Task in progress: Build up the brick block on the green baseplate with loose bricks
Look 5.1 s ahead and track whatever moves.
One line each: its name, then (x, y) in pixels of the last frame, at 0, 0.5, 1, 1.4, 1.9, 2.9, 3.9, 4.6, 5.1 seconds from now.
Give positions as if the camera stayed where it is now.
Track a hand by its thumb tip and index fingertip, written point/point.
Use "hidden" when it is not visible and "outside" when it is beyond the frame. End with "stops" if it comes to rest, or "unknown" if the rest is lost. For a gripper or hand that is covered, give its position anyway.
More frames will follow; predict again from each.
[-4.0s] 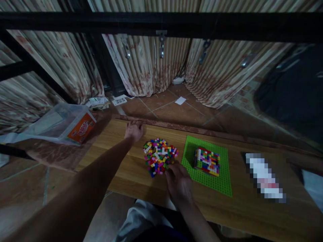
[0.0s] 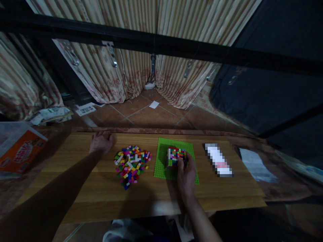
small orange brick: hidden hidden hidden hidden hidden (182, 174) (182, 161) (184, 161) hidden
right hand: (181, 158)/(185, 153) (184, 158)/(184, 153) (183, 158)/(183, 153) (168, 173)/(164, 167) (148, 168)/(145, 168) (184, 177)/(182, 174) (185, 165)/(183, 161) (185, 163)/(185, 160) (184, 161)/(186, 159)

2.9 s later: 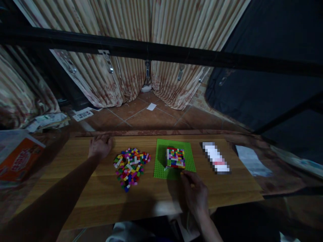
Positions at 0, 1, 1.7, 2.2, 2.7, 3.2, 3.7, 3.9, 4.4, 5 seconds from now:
small orange brick: (182, 173) (181, 161) (182, 160) hidden hidden hidden hidden hidden hidden hidden
right hand: (184, 176)/(182, 173) (183, 164)/(182, 160) (184, 162)/(184, 159) (182, 160)/(185, 158) (183, 161)/(186, 158) (148, 187)/(143, 185) (136, 185)/(134, 187) (138, 186)/(136, 188) (168, 183)/(165, 181) (188, 166)/(187, 164)

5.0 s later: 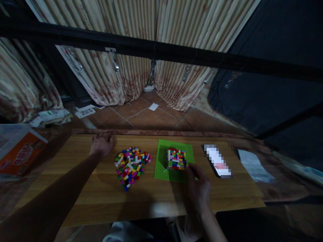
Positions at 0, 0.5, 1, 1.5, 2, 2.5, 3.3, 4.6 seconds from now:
right hand: (189, 168)/(188, 166) (185, 165)/(187, 163) (186, 165)/(187, 162) (187, 165)/(187, 162) (186, 164)/(188, 160) (184, 163)/(187, 158) (162, 161)/(179, 149) (165, 158)/(172, 148)

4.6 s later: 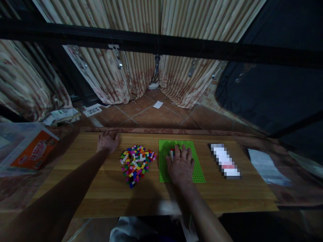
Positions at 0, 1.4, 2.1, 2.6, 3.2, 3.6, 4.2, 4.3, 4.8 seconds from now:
right hand: (169, 156)/(176, 146) (165, 147)/(168, 152) (166, 145)/(168, 152) (179, 145)/(174, 147) (148, 171)/(143, 171) (158, 180)/(154, 180) (196, 169)/(193, 166) (195, 167)/(193, 164) (193, 166)/(198, 156)

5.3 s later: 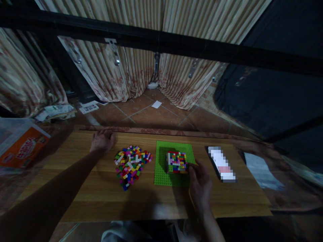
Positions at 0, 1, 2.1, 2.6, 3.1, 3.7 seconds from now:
right hand: (191, 167)/(194, 159) (190, 167)/(190, 161) (183, 160)/(184, 156) (185, 161)/(185, 159) (144, 185)/(141, 181) (138, 179)/(138, 178)

